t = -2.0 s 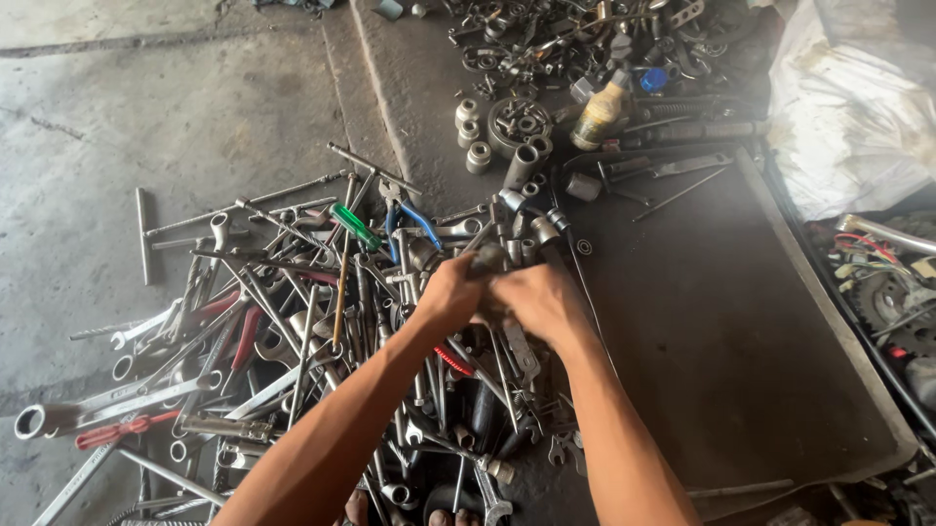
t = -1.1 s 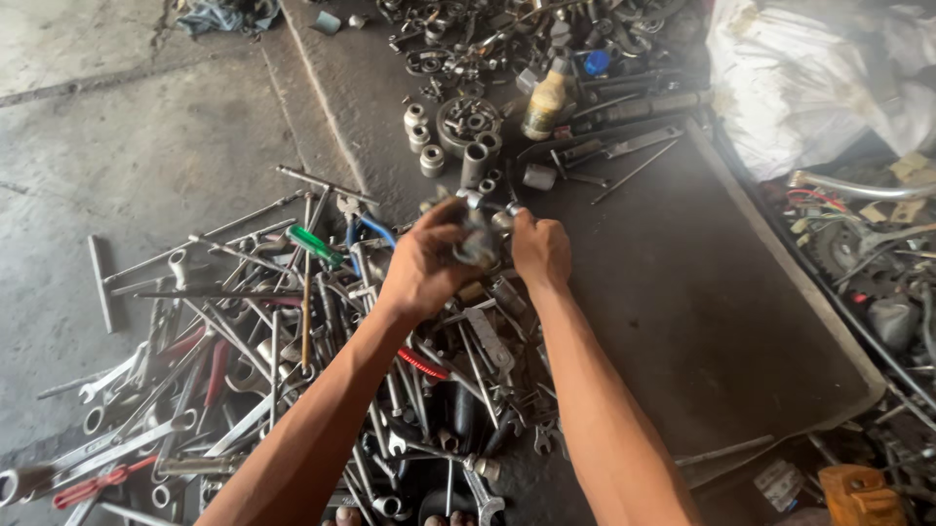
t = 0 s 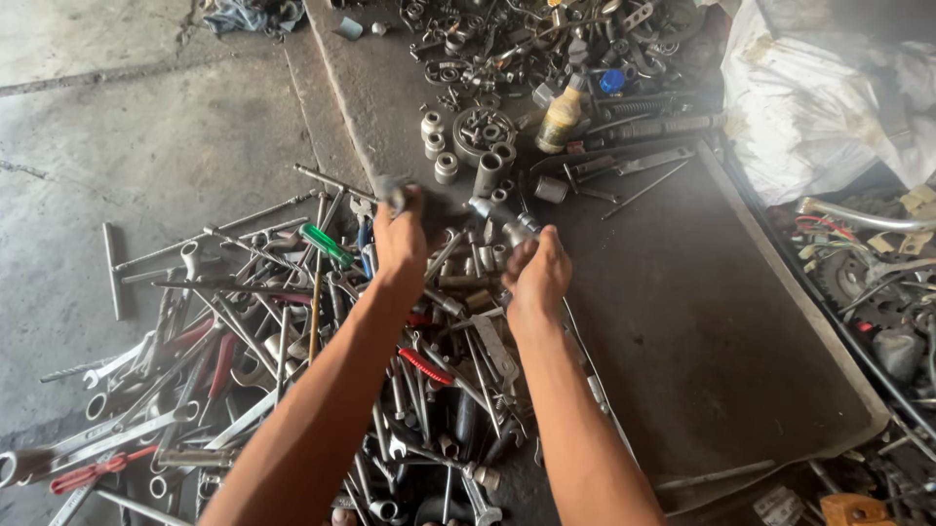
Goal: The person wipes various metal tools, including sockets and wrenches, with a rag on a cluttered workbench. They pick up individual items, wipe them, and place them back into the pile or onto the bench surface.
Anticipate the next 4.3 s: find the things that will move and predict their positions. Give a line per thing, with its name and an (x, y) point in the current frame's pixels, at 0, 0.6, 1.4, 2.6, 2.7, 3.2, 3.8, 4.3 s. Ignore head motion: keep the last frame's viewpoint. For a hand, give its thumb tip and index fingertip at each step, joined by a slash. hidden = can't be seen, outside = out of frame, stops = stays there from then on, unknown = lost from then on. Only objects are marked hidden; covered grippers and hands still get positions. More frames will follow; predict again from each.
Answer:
dirty grey rag: (402, 200) (472, 196) (500, 248) (464, 235) (481, 237) (446, 192) (503, 240) (489, 184)
flat metal file: (456, 216) hidden hidden (529, 220) (506, 221) (492, 234) (500, 218) (483, 252)
left hand: (425, 194)/(432, 189) (481, 214)/(481, 197) (473, 261)/(469, 250) (477, 230)/(482, 241) (495, 251)/(500, 257) (465, 217)/(466, 217) (515, 263)/(522, 245) (504, 195)/(475, 169)
right hand: (546, 227)/(529, 250) (503, 238)/(507, 224) (495, 262)/(488, 250) (523, 202)/(529, 206) (501, 192)/(498, 199) (502, 224)/(490, 213) (549, 194)/(493, 197) (514, 223)/(477, 228)

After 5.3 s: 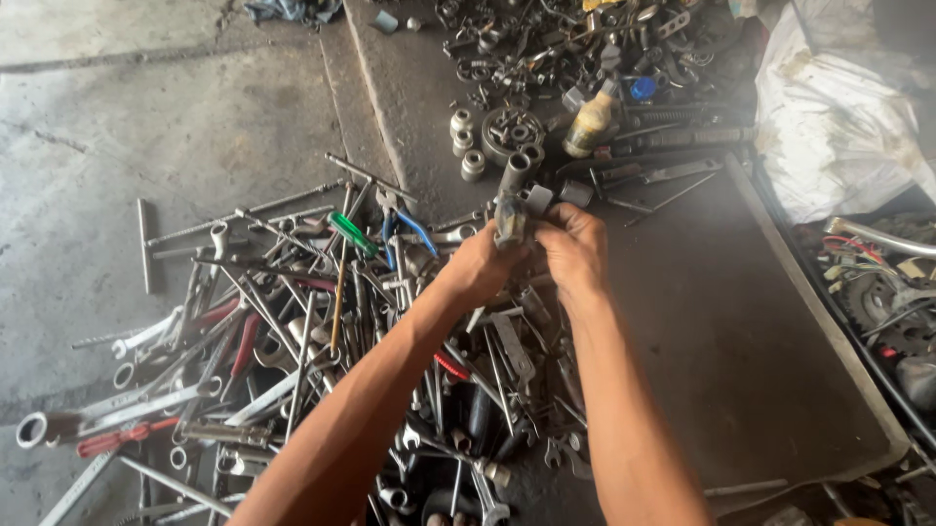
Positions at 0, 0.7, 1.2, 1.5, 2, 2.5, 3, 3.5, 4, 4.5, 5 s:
dirty grey rag: (509, 222) (454, 257) (517, 276) (489, 231) (468, 245) (462, 235) (463, 241) (495, 239) (468, 245) (506, 285) (510, 274)
flat metal file: (532, 219) (573, 223) (558, 237) (484, 336) (559, 254) (613, 195) stops
long chrome socket: hidden hidden hidden hidden hidden hidden (540, 297) (528, 287) (511, 274) (538, 296) (518, 303)
left hand: (523, 254)/(520, 237) (483, 274)/(492, 272) (534, 305)/(541, 287) (502, 252)/(495, 247) (472, 278)/(467, 278) (478, 247)/(439, 239) (468, 245)/(459, 248) (510, 254)/(496, 241) (462, 226)/(489, 244) (501, 306)/(508, 291) (497, 280)/(491, 301)
right hand: (532, 231)/(529, 229) (588, 197)/(593, 196) (570, 218)/(573, 219) (500, 274)/(498, 268) (598, 248)/(592, 249) (568, 249)/(563, 240) (554, 306)/(556, 287) (497, 286)/(500, 286) (521, 299)/(520, 294) (542, 271)/(535, 289) (538, 281)/(525, 313)

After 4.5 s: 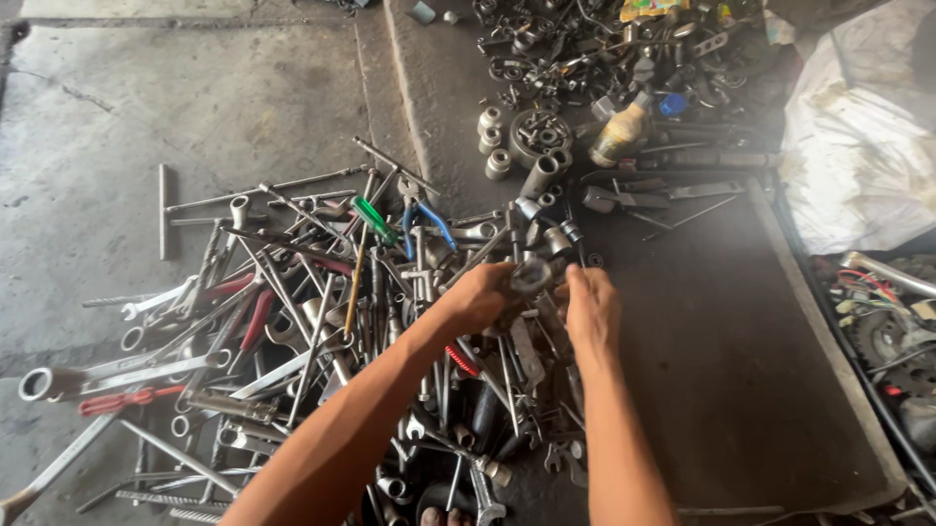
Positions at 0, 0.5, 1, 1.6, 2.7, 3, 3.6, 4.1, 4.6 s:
dirty grey rag: (528, 278) (532, 267) (526, 246) (526, 296) (507, 265) (494, 244) (560, 221) (546, 240) (578, 256)
long chrome socket: (560, 292) (538, 297) hidden hidden (585, 208) stops
dark steel socket: hidden hidden hidden hidden hidden (580, 262) (601, 248) (623, 232) (623, 211)
left hand: (520, 298)/(529, 284) (519, 272)/(509, 292) (561, 283)/(565, 251) (531, 296)/(522, 304) (503, 249)/(492, 266) (507, 236)/(493, 250) (567, 241)/(541, 256) (535, 199)/(513, 212) (538, 272)/(546, 204)
right hand: (567, 267)/(556, 285) (561, 277)/(543, 308) (554, 268)/(541, 286) (555, 276)/(549, 302) (570, 297)/(563, 270) (566, 272)/(576, 267) (533, 282)/(542, 279) (619, 251)/(617, 245) (630, 226)/(626, 219)

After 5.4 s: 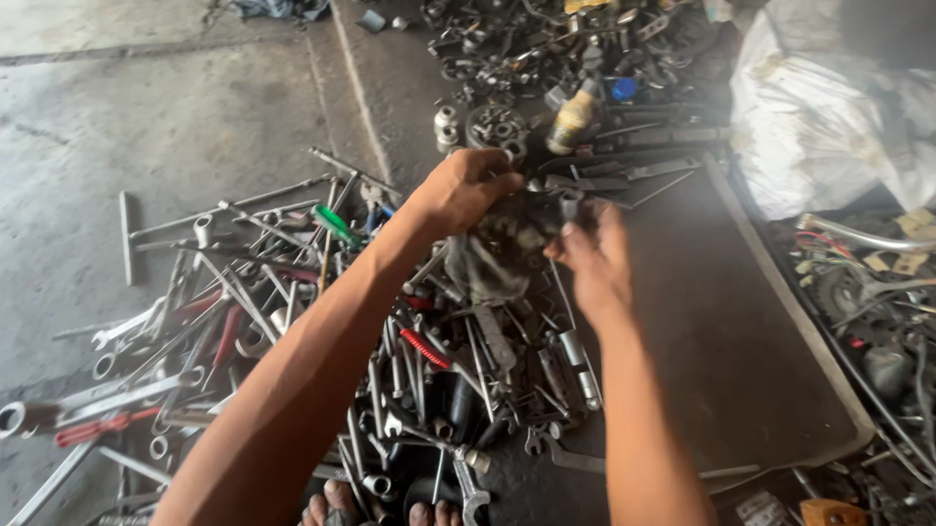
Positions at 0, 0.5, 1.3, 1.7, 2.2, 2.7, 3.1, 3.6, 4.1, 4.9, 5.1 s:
dirty grey rag: (500, 245) (529, 203) (518, 225) (473, 259) (526, 280) (514, 299) (502, 283) (500, 314) (494, 320) (477, 309) (472, 312)
dark steel socket: (570, 212) (608, 188) hidden hidden hidden hidden hidden hidden hidden hidden hidden
left hand: (524, 189)/(516, 183) (453, 182)/(474, 158) (506, 225)/(497, 170) (472, 225)/(470, 197) (530, 246)/(529, 216) (531, 258)/(507, 249) (521, 234)/(507, 245) (513, 217)/(491, 252) (506, 257)/(470, 276) (488, 232)/(454, 262) (508, 200)/(482, 194)
right hand: (565, 223)/(572, 204) (602, 201)/(623, 186) (521, 225)/(498, 205) (532, 232)/(522, 252) (551, 221)/(529, 232) (527, 229)/(494, 249) (538, 226)/(529, 248) (521, 235)/(508, 261) (489, 260)/(490, 287) (486, 274)/(473, 287) (470, 275)/(456, 296)

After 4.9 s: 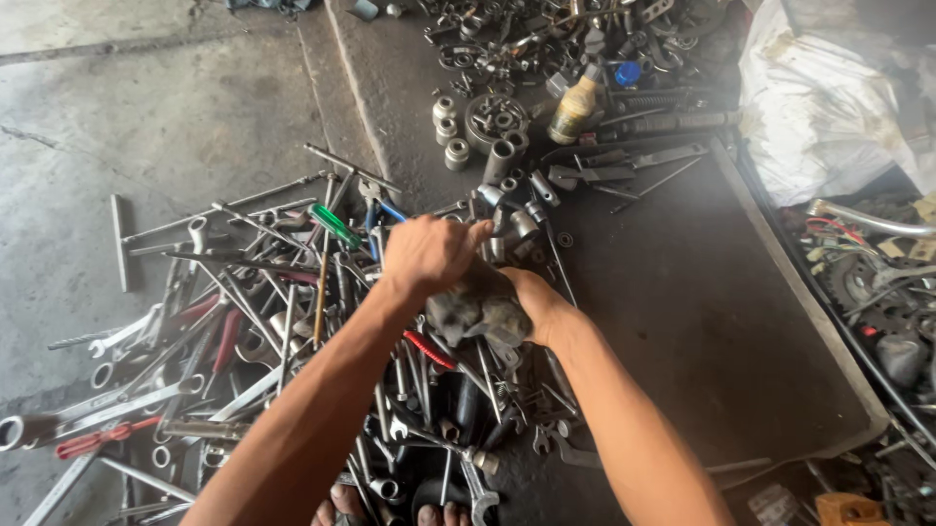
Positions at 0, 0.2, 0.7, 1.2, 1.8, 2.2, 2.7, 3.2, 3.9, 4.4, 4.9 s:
dirty grey rag: (478, 310) (473, 313) (483, 299) (469, 311) (473, 283) (455, 272) (455, 257) (472, 252) (534, 255) (504, 264) (509, 264)
dark steel socket: hidden hidden hidden (472, 265) (493, 254) (555, 197) stops
small steel socket: hidden hidden hidden hidden hidden (524, 252) (522, 258) (505, 263) hidden hidden hidden
left hand: (489, 231)/(454, 262) (508, 199)/(481, 192) (493, 278)/(481, 275) (453, 243)/(470, 261) (480, 250)/(478, 259) (466, 230)/(467, 226) (457, 235)/(432, 197) (468, 228)/(473, 217) (536, 224)/(515, 189) (502, 227)/(468, 258) (509, 250)/(483, 263)
right hand: (487, 273)/(474, 287) (470, 274)/(457, 296) (489, 267)/(468, 276) (485, 262)/(472, 289) (510, 261)/(502, 260) (558, 226)/(550, 226) (524, 274)/(526, 244) (508, 247)/(506, 240) (510, 225)/(510, 206) (506, 229)/(487, 245) (506, 231)/(492, 263)

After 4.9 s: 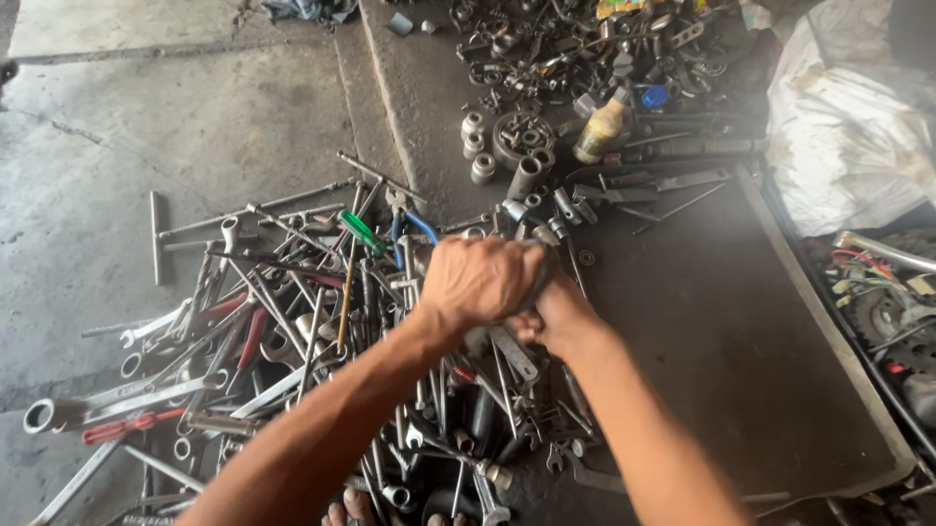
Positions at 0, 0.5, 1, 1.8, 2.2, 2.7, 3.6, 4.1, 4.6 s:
dirty grey rag: (532, 278) (503, 330) (511, 306) (519, 285) (514, 272) (517, 262) (547, 281) (516, 349) (496, 269)
left hand: (534, 264)/(506, 276) (515, 285)/(515, 285) (514, 233)/(494, 290) (515, 275)/(509, 268) (505, 237)/(490, 240) (508, 228)/(496, 240) (564, 273)/(536, 258) (536, 246)/(544, 282) (499, 205)/(478, 233)
right hand: (531, 245)/(515, 275) (513, 272)/(530, 286) (532, 276)/(520, 296) (520, 290)/(518, 297) (508, 288)/(515, 272) (528, 283)/(523, 279) (554, 254)/(532, 279) (566, 261)/(560, 285) (579, 258)/(575, 284)

